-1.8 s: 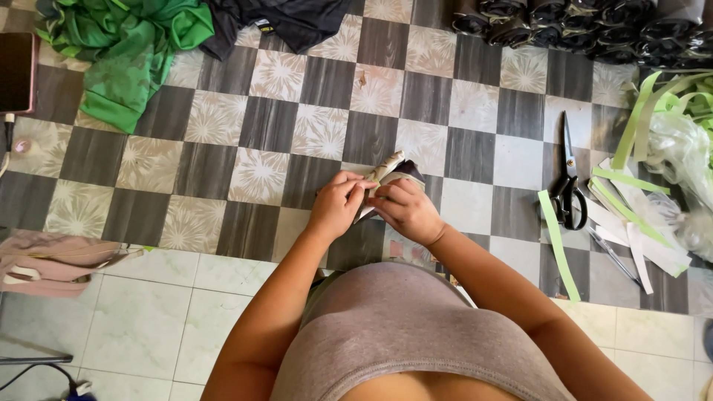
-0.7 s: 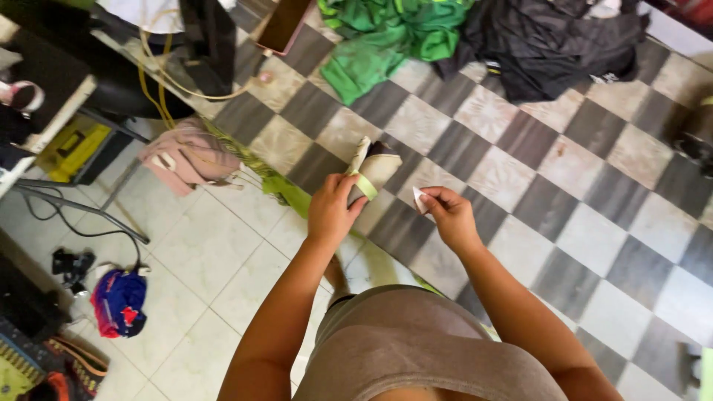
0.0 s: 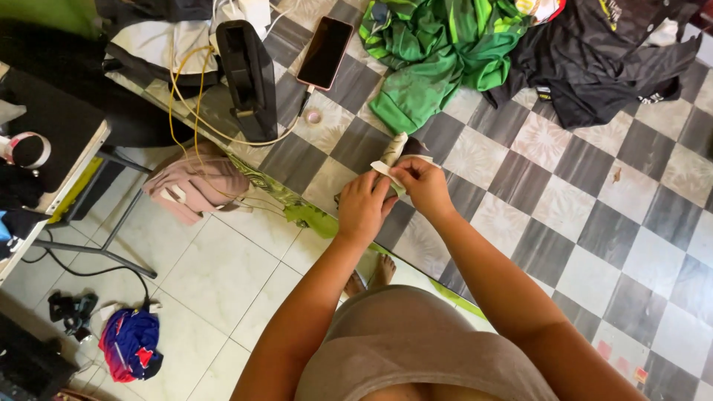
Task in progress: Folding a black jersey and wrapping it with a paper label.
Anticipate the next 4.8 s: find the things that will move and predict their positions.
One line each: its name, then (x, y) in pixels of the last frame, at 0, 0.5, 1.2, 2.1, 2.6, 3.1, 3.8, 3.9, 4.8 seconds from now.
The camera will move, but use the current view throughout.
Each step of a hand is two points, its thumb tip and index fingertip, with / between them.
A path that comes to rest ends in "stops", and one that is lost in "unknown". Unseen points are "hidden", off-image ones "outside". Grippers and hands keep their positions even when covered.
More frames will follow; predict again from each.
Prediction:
left hand: (396, 199)/(386, 182) (390, 198)/(385, 177) (375, 198)/(381, 169) (376, 197)/(385, 170) (375, 197)/(389, 170) (374, 196)/(388, 170) (381, 198)/(393, 171) (381, 196)/(391, 169) (374, 195)/(389, 173)
right hand: (393, 171)/(396, 170) (388, 172)/(395, 168) (385, 162)/(398, 165) (397, 173)/(401, 172) (386, 181)/(389, 177) (395, 204)/(396, 204) (298, 233)/(292, 231) (295, 230)/(291, 228) (402, 187)/(400, 195)

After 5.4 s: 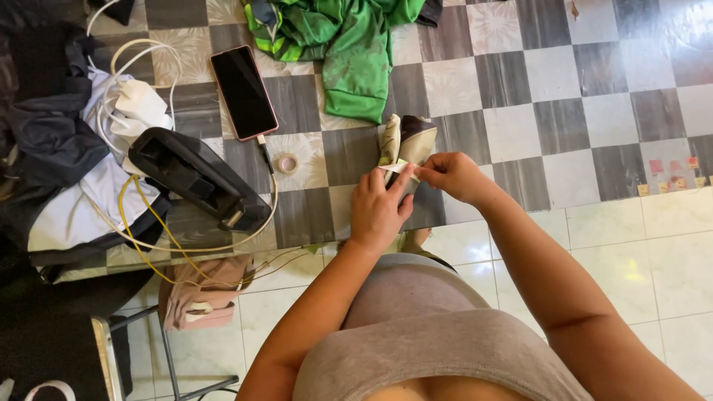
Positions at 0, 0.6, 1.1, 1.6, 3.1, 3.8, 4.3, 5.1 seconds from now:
rolled jersey in beige wrapping: (403, 158) (403, 158) (411, 160) (410, 186) (415, 195) (421, 190) (425, 189) (421, 194)
light green paper label band: (401, 169) (400, 170) (405, 174) (409, 174) (424, 193) stops
left hand: (408, 197)/(411, 167) (406, 196)/(411, 167) (405, 201)/(417, 174) (413, 201)/(430, 190) (415, 211)/(429, 198) (401, 213)/(419, 192) (400, 210)/(421, 190) (402, 211)/(423, 197)
right hand: (418, 173)/(425, 182) (418, 175)/(427, 184) (440, 174)/(439, 167) (410, 177)/(409, 173) (424, 185)/(425, 178) (385, 272)/(378, 268) (334, 252)/(333, 256) (435, 189)/(438, 190)

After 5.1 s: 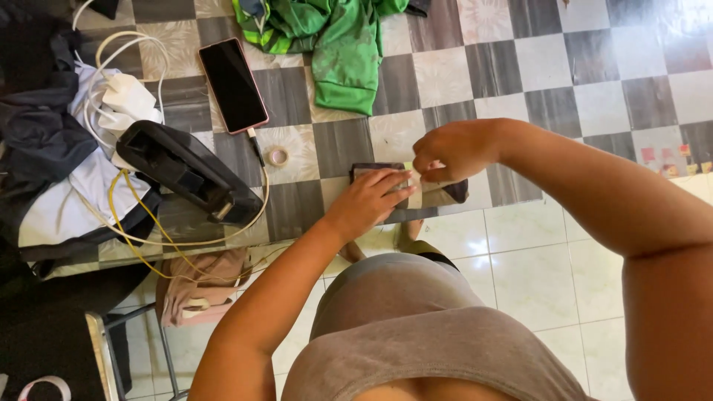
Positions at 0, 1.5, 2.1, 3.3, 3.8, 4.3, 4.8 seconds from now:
rolled jersey in beige wrapping: (412, 186) (420, 178) (419, 180) (504, 141) (650, 86) (692, 31) outside
light green paper label band: (413, 186) (417, 180) (416, 183) (506, 139) (649, 82) (690, 26) outside
left hand: (393, 204)/(413, 189) (401, 199)/(419, 177) (402, 199)/(420, 173) (527, 141)/(494, 129) (643, 44)/(610, 48) outside outside
right hand: (424, 180)/(428, 181) (417, 165)/(415, 149) (411, 167)/(395, 163) (564, 188)/(540, 117) (693, 119)/(677, 80) outside/(700, 39) outside

